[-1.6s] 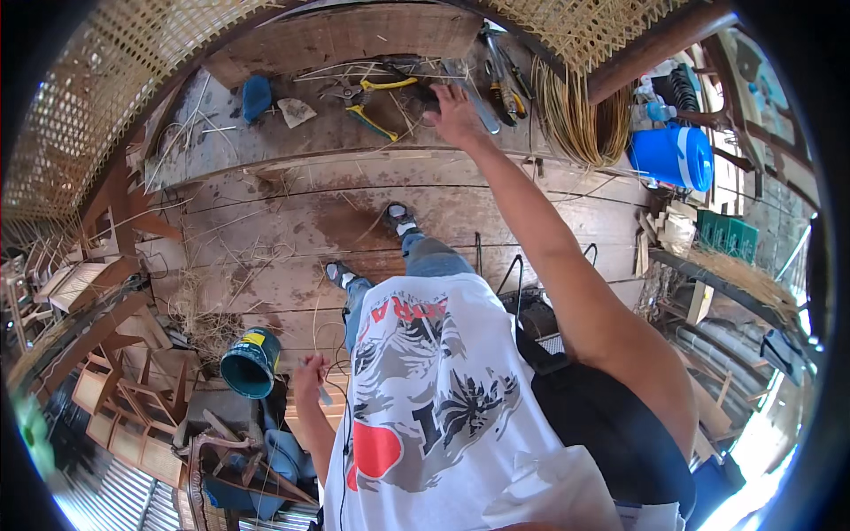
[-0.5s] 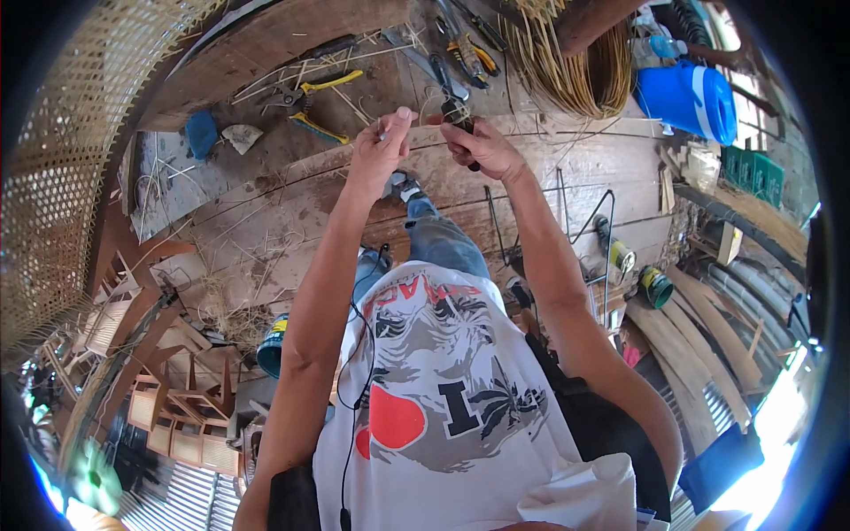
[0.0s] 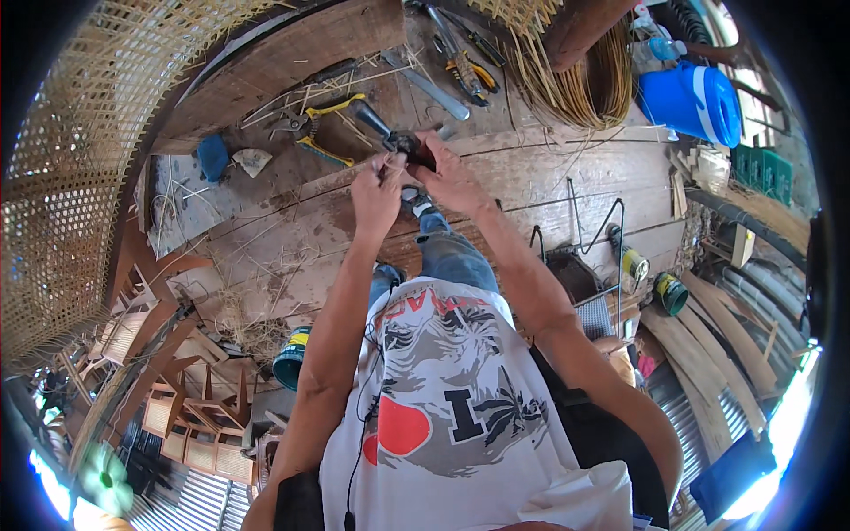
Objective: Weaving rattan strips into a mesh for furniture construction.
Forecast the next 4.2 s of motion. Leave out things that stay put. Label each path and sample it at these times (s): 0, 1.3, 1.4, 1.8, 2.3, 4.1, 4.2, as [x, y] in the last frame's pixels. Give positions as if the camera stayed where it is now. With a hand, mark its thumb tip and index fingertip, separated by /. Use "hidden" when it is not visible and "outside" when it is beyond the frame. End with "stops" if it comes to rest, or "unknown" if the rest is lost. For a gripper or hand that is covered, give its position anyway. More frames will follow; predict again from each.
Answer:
black metal spokeshave: [402, 143] [338, 263] [328, 315] [273, 483] [242, 477] [247, 455] [248, 454]
small steel knife: [382, 173] hidden hidden [239, 473] [230, 491] hidden hidden
long thin rattan strip: hidden [282, 311] [272, 340] [233, 469] [232, 490] [251, 443] [252, 443]
left hand: [371, 163]/[368, 164] [244, 380]/[246, 374] [244, 398]/[243, 387] [241, 478]/[244, 470] [222, 489]/[225, 486] [246, 457]/[246, 452] [246, 456]/[246, 452]
right hand: [387, 175]/[388, 143] [316, 277]/[320, 262] [300, 327]/[303, 316] [253, 475]/[250, 468] [237, 480]/[239, 472] [241, 457]/[247, 452] [242, 456]/[247, 452]

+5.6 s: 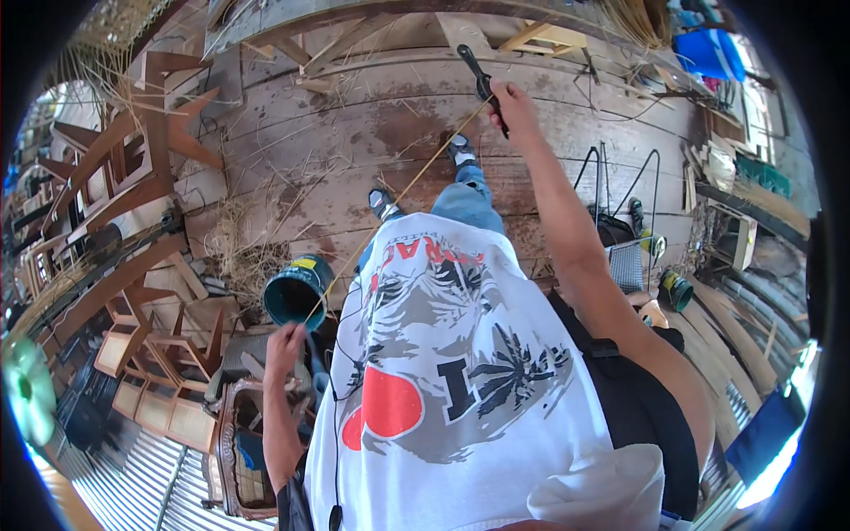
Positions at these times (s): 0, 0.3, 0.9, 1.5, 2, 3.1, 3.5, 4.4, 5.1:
black metal spokeshave: [486, 89] [428, 112] [416, 126] [418, 116] [488, 83] [439, 137] [565, 84] [401, 110] [416, 131]
long thin rattan strip: [402, 194] [416, 148] [442, 104] [446, 90] [419, 153] [466, 117] [416, 159] [407, 127] [417, 151]
left hand: [284, 327]/[281, 332] [311, 227]/[307, 211] [394, 141]/[387, 159] [394, 130]/[388, 143] [277, 246]/[268, 240] [400, 155]/[394, 154] [267, 248]/[263, 250] [369, 105]/[372, 97] [382, 131]/[383, 123]
right hand: [460, 87]/[458, 104] [413, 110]/[412, 124] [397, 125]/[398, 138] [402, 108]/[409, 121] [473, 77]/[476, 91] [417, 129]/[424, 144] [549, 78]/[547, 90] [381, 123]/[395, 126] [395, 131]/[403, 134]

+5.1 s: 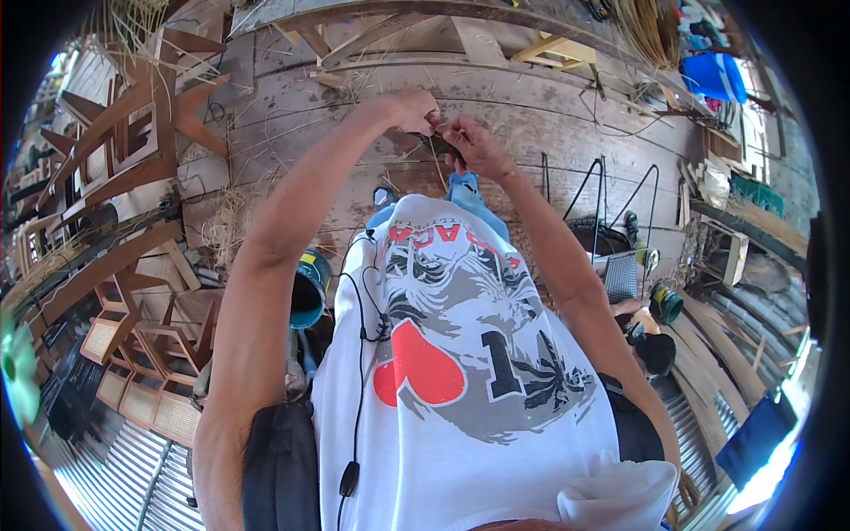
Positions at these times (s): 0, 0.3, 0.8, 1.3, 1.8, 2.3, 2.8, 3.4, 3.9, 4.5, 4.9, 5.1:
black metal spokeshave: [438, 142] [428, 144] [427, 146] [472, 120] [440, 130] [451, 125] [548, 105] [593, 114] [542, 139] [625, 119] [492, 74] [466, 102]
small steel knife: hidden hidden hidden hidden hidden hidden hidden [203, 290] [464, 167] hidden hidden hidden
long thin rattan strip: [437, 162] [443, 170] [438, 130] [414, 190] [419, 157] [428, 153] [435, 177] [465, 162] [496, 148] [380, 174] [441, 129] [438, 131]
left hand: [403, 139]/[404, 131] [418, 133]/[418, 122] [410, 170]/[404, 182] [297, 261]/[285, 252] [377, 191]/[368, 200] [347, 214]/[334, 193] [321, 246]/[317, 247] [204, 297]/[202, 287] [436, 100]/[456, 117] [289, 191]/[274, 189] [410, 149]/[404, 156] [385, 161]/[378, 169]
right hand: [419, 140]/[425, 144] [411, 145]/[415, 144] [412, 141]/[418, 157] [449, 114]/[452, 127] [422, 127]/[425, 140] [432, 123]/[434, 135] [523, 98]/[524, 109] [581, 104]/[580, 112] [531, 114]/[519, 120] [594, 109]/[587, 115] [465, 74]/[462, 83] [433, 96]/[435, 105]

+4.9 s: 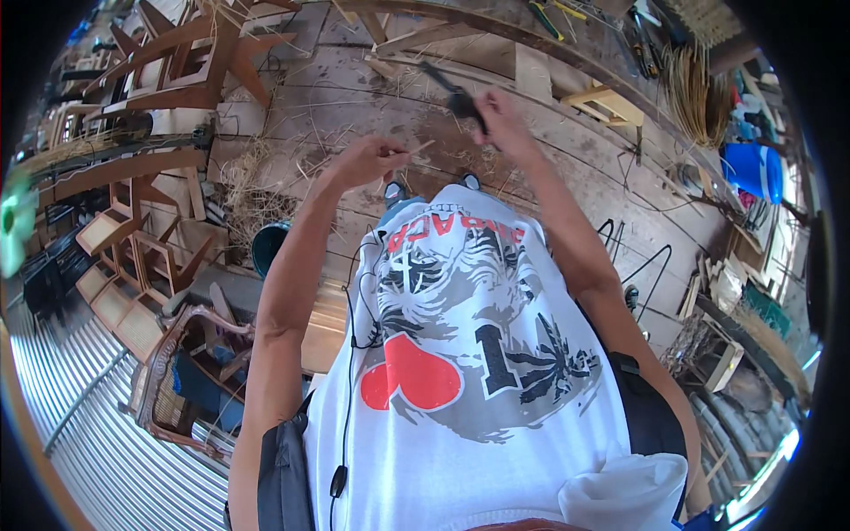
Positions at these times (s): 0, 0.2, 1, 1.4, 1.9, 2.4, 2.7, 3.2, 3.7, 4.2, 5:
black metal spokeshave: [461, 104] [435, 127] [643, 148] [623, 162] [629, 71] [630, 36] [615, 32] stops
small steel knife: hidden hidden [274, 199] hidden hidden hidden hidden hidden hidden [267, 177] [353, 138]
long thin rattan strip: [417, 150] [414, 151] [345, 86] [423, 121] [507, 171] [500, 158] [504, 148] [482, 129] [437, 128] [417, 116] [409, 80]
left hand: [379, 162]/[376, 167] [352, 167]/[347, 173] [237, 149]/[246, 152] [342, 126]/[338, 127] [315, 219]/[313, 229] [341, 195]/[334, 196] [432, 133]/[424, 129] [305, 122]/[300, 129] [384, 126]/[375, 129] [261, 125]/[265, 130] [348, 141]/[357, 135]
right hand: [454, 101]/[452, 109] [423, 117]/[426, 126] [618, 142]/[615, 146] [598, 154]/[594, 158] [601, 58]/[600, 65] [587, 33]/[594, 35] [467, 91]/[461, 96] [581, 152]/[579, 155] [458, 115]/[452, 101] [420, 134]/[416, 137] [409, 107]/[405, 103]

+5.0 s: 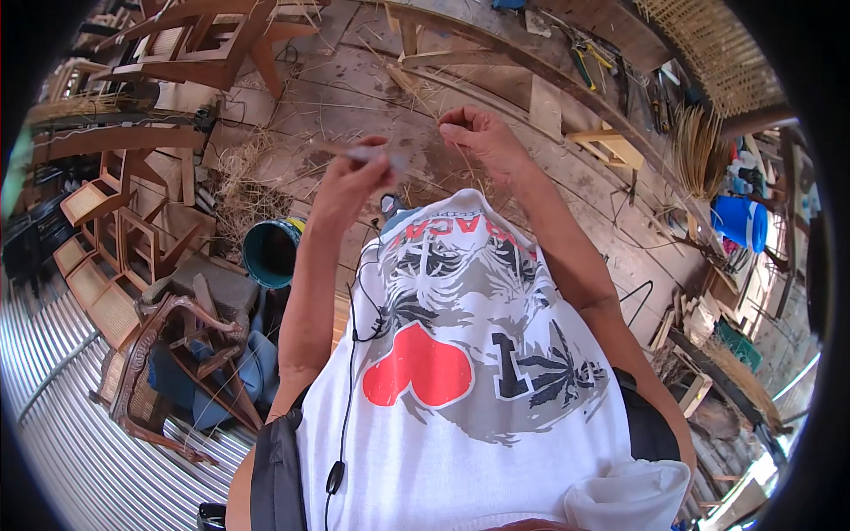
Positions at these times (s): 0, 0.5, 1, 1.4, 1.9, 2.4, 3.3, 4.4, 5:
small steel knife: [361, 154] [322, 92] [368, 113] [330, 102] [276, 112] [259, 119] [209, 165] [160, 180] [183, 126]
long thin rattan strip: [422, 106] [404, 122] [409, 118] [398, 119] [371, 129] [370, 131] [360, 150] [277, 163] [346, 126]
left hand: [357, 157]/[365, 151] [319, 86]/[323, 85] [361, 113]/[370, 110] [325, 99]/[332, 99] [266, 107]/[267, 110] [238, 116]/[255, 105] [201, 158]/[203, 158] [150, 184]/[153, 181] [173, 151]/[179, 150]
right hand: [419, 133]/[415, 127] [414, 160]/[409, 154] [400, 143]/[396, 138] [400, 153]/[395, 147] [409, 166]/[406, 164] [414, 171]/[413, 169] [478, 181]/[479, 183] [454, 195]/[454, 199] [402, 193]/[388, 190]

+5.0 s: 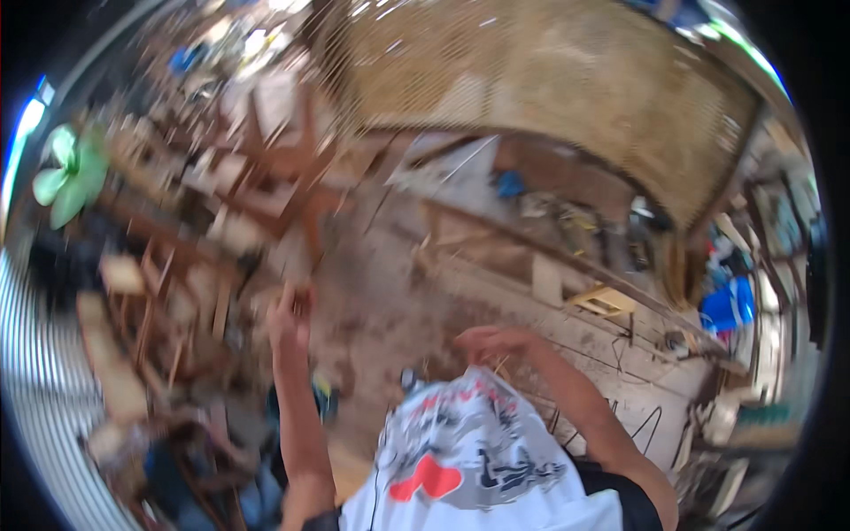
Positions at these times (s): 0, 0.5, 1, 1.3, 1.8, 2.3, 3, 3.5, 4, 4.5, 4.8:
small steel knife: [291, 259] [339, 225] [516, 268] [533, 279] [437, 209] [389, 163] [363, 167] [415, 184] [489, 214] [414, 190] hidden
long thin rattan strip: [420, 296] [469, 280] [559, 281] [539, 305] [523, 289] [482, 249] [515, 266] [547, 298] [516, 261] [505, 262] [503, 278]
left hand: [275, 276]/[282, 277] [312, 218]/[314, 215] [508, 275]/[506, 285] [529, 285]/[525, 287] [442, 201]/[441, 201] [389, 161]/[386, 163] [370, 153]/[364, 150] [514, 284]/[510, 294] [494, 219]/[495, 216] [420, 178]/[419, 183] [426, 200]/[426, 204]
right hand: [458, 351]/[445, 350] [509, 335]/[506, 337] [543, 301]/[537, 298] [527, 303]/[523, 302] [555, 349]/[552, 348] [543, 356]/[544, 355] [568, 370]/[569, 372] [552, 324]/[547, 324] [517, 289]/[512, 289] [555, 337]/[554, 336] [571, 341]/[577, 333]

